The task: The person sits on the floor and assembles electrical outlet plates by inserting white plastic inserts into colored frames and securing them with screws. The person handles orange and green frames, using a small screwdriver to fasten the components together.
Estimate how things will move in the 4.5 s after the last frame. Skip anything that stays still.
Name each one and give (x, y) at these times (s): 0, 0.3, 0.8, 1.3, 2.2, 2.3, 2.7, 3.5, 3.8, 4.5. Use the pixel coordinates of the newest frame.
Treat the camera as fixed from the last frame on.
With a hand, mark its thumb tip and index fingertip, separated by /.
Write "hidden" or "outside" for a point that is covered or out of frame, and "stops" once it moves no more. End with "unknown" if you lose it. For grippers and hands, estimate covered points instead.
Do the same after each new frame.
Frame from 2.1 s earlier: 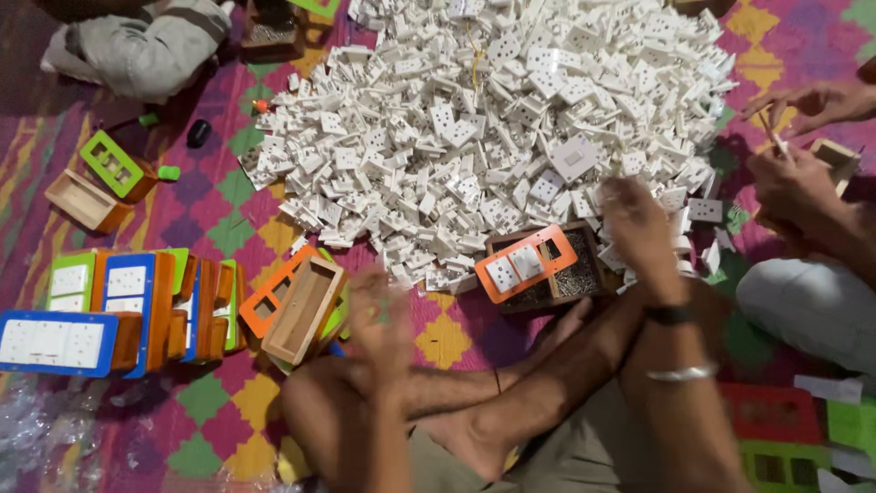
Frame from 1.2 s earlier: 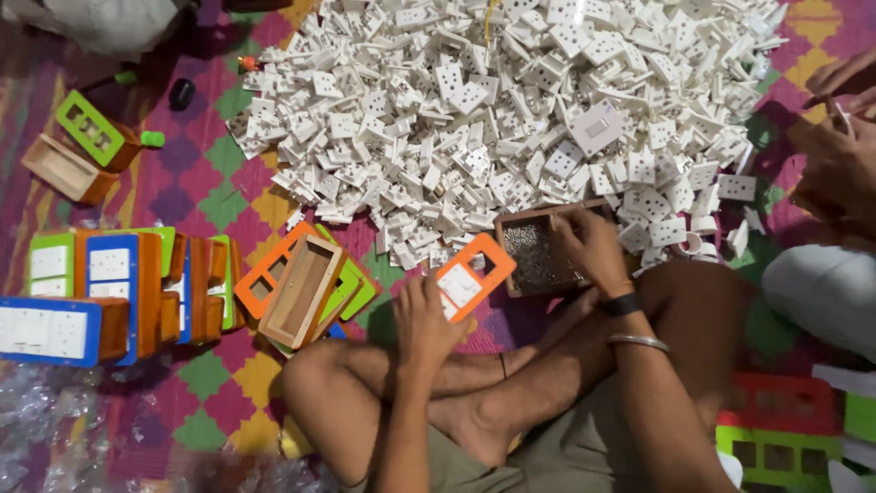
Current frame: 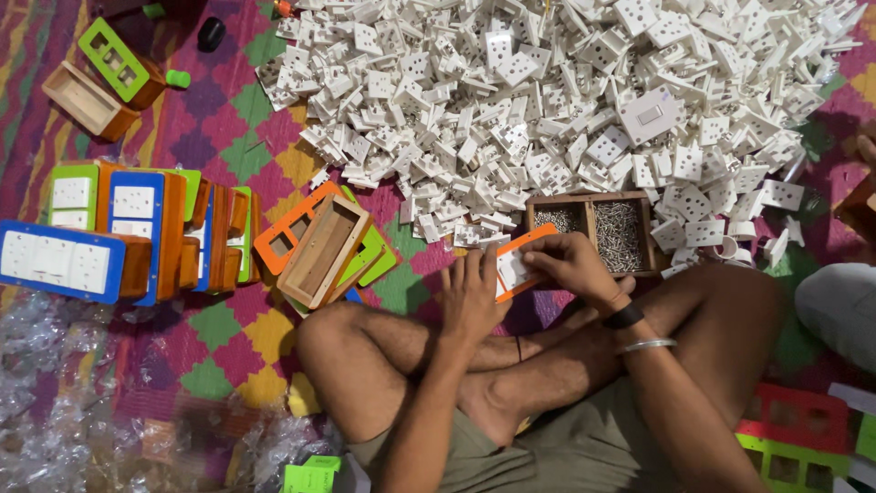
orange outlet frame with white switches: (517, 266) (513, 274) (514, 281) (493, 264) (521, 290) (523, 291) (526, 300) (506, 285) (498, 291) (516, 272)
left hand: (509, 297)/(494, 245) (502, 303)/(489, 248) (509, 301)/(493, 250) (493, 290)/(458, 247) (503, 313)/(510, 255) (507, 316)/(513, 258) (523, 325)/(518, 268) (495, 288)/(479, 267) (477, 286)/(477, 279) (526, 322)/(521, 270)
right hand: (533, 259)/(527, 259) (524, 261)/(522, 256) (526, 260)/(533, 249) (611, 242)/(612, 244) (527, 282)/(535, 274) (531, 284)/(538, 276) (530, 285)/(538, 281) (552, 251)/(554, 270) (540, 256)/(540, 270) (553, 232)/(545, 238)

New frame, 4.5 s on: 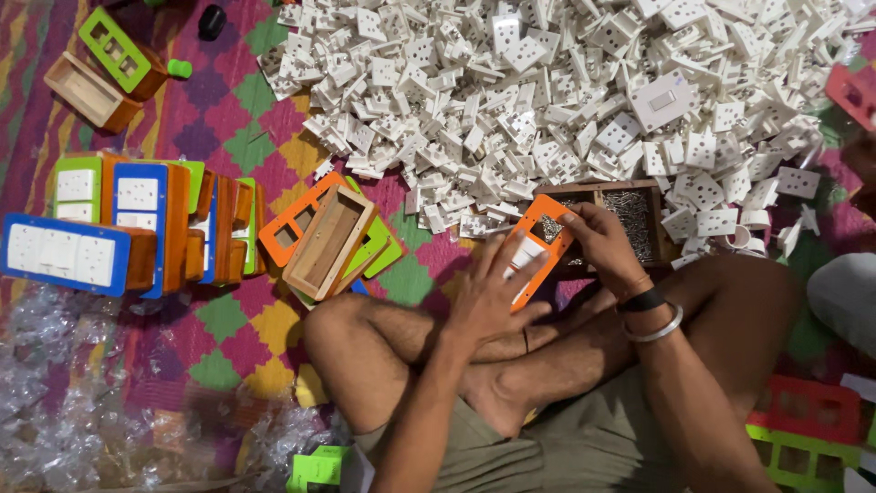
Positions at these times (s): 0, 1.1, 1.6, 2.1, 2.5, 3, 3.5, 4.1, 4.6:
orange outlet frame with white switches: (530, 253) (498, 234) (502, 237) (492, 234) (490, 232) (456, 226) (496, 233) stops
left hand: (539, 302)/(535, 251) (469, 256)/(493, 239) (474, 258)/(494, 251) (463, 253)/(490, 235) (460, 250)/(485, 235) (430, 246)/(453, 223) (465, 252)/(488, 239) stops
right hand: (566, 215)/(558, 220) (538, 237)/(535, 238) (527, 237)/(522, 240) (516, 244)/(516, 237) (526, 241)/(518, 238) (555, 248)/(550, 245) (549, 234)/(551, 229) (526, 239)/(523, 241) (519, 243)/(524, 236)

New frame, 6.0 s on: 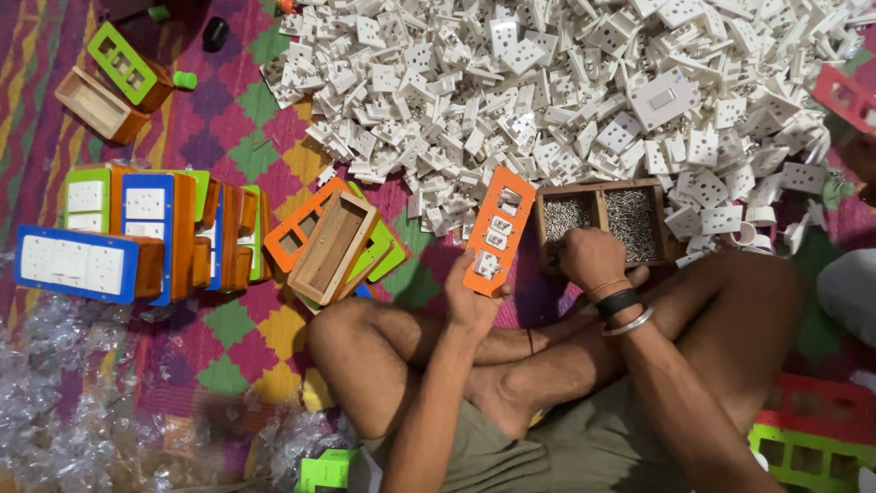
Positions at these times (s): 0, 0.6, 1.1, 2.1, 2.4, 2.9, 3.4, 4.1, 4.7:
orange outlet frame with white switches: (500, 231) (496, 231) (505, 233) (491, 229) (495, 229) (511, 235) (517, 239) (528, 254) (523, 248)
left hand: (467, 250)/(491, 242) (469, 249)/(489, 239) (475, 253)/(500, 244) (460, 245)/(486, 231) (462, 245)/(489, 231) (481, 256)/(506, 248) (495, 260)/(514, 251) (512, 272)/(525, 244) (504, 266)/(521, 256)
right hand: (565, 248)/(573, 250) (546, 244)/(549, 238) (526, 245)/(519, 247) (529, 263)/(514, 251) (530, 261)/(522, 253) (569, 246)/(572, 247) (558, 229)/(564, 223) (544, 245)/(546, 237) (558, 229)/(557, 224)

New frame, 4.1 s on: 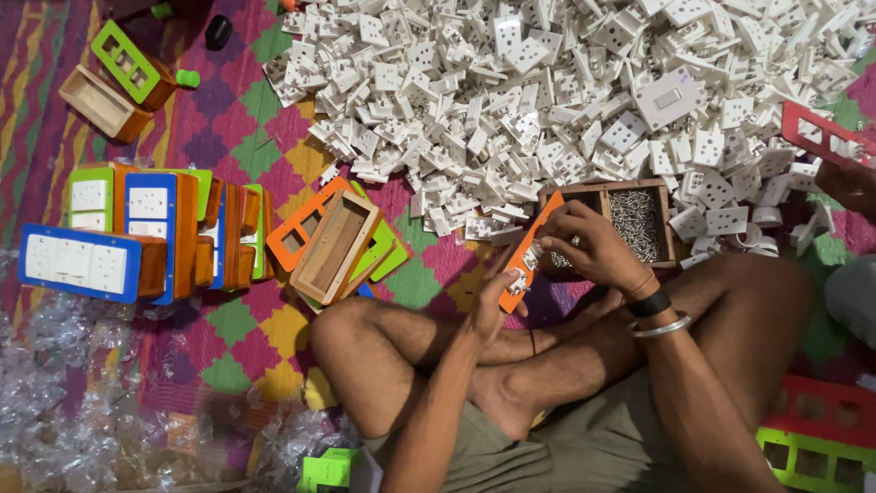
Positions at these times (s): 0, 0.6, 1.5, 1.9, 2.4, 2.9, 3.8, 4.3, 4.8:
orange outlet frame with white switches: (528, 253) (524, 247) (527, 247) (528, 251) (525, 248) (534, 254) (498, 233) (514, 237) (524, 249)
left hand: (513, 271)/(525, 243) (504, 264)/(522, 255) (505, 261)/(523, 254) (510, 266)/(523, 242) (508, 264)/(520, 237) (516, 268)/(529, 241) (480, 253)/(492, 231) (494, 253)/(504, 227) (504, 263)/(517, 236)
right hand: (544, 244)/(546, 236) (559, 229)/(558, 223) (547, 237)/(543, 235) (542, 239)/(538, 235) (533, 240)/(539, 235) (547, 229)/(557, 227) (551, 299)/(558, 297) (544, 305)/(549, 302) (528, 258)/(533, 248)

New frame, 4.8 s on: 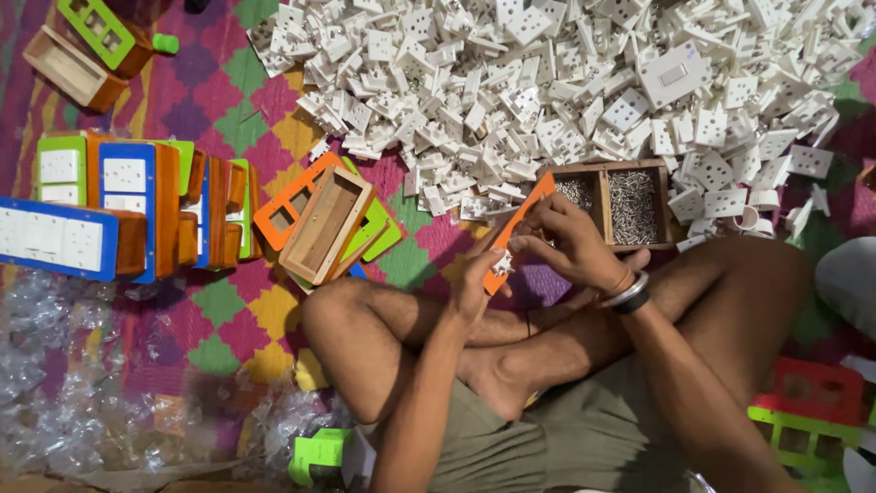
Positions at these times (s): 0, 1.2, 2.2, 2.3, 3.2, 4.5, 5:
left hand: (497, 247)/(510, 220) (503, 251)/(515, 224) (503, 248)/(519, 229) (502, 247)/(516, 227) (510, 250)/(519, 225) (514, 252)/(525, 222) (516, 255)/(526, 222)
right hand: (522, 242)/(527, 232) (519, 243)/(527, 232) (521, 240)/(528, 232) (522, 240)/(527, 230) (523, 236)/(531, 229) (534, 231)/(551, 219) (535, 235)/(551, 220)

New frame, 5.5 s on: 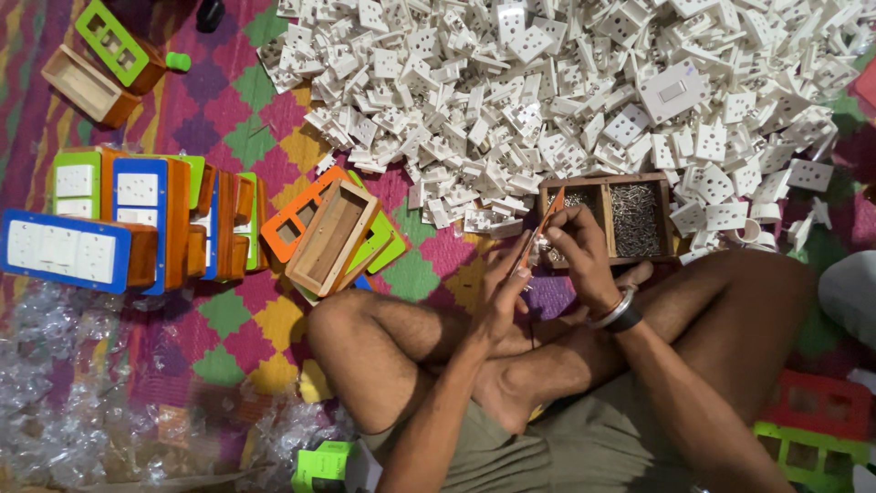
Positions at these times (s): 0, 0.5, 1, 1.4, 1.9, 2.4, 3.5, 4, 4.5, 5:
orange outlet frame with white switches: (537, 238) (505, 245) (496, 237) (498, 237) (495, 241) (494, 240) (489, 238) (505, 241) stops
small white socket insert: hidden hidden hidden (595, 131) (513, 225) (505, 228) (500, 227) (518, 230) stops
large square grey-white switch plate: (671, 92) (671, 92) (662, 70) (651, 96) stops
left hand: (525, 271)/(527, 233) (518, 279)/(479, 219) (497, 268)/(466, 217) (496, 271)/(467, 218) (493, 273)/(471, 221) (496, 273)/(467, 221) (491, 271)/(462, 219) (505, 272)/(475, 219) (500, 278)/(482, 227) (506, 272)/(480, 222)
right hand: (551, 230)/(559, 225) (556, 221)/(554, 212) (596, 129)/(627, 109) (570, 134)/(588, 129) (524, 224)/(533, 224) (615, 140)/(597, 110) (588, 213)/(599, 212) (626, 220)/(624, 211) (529, 240)/(537, 226) (629, 228)/(629, 229)

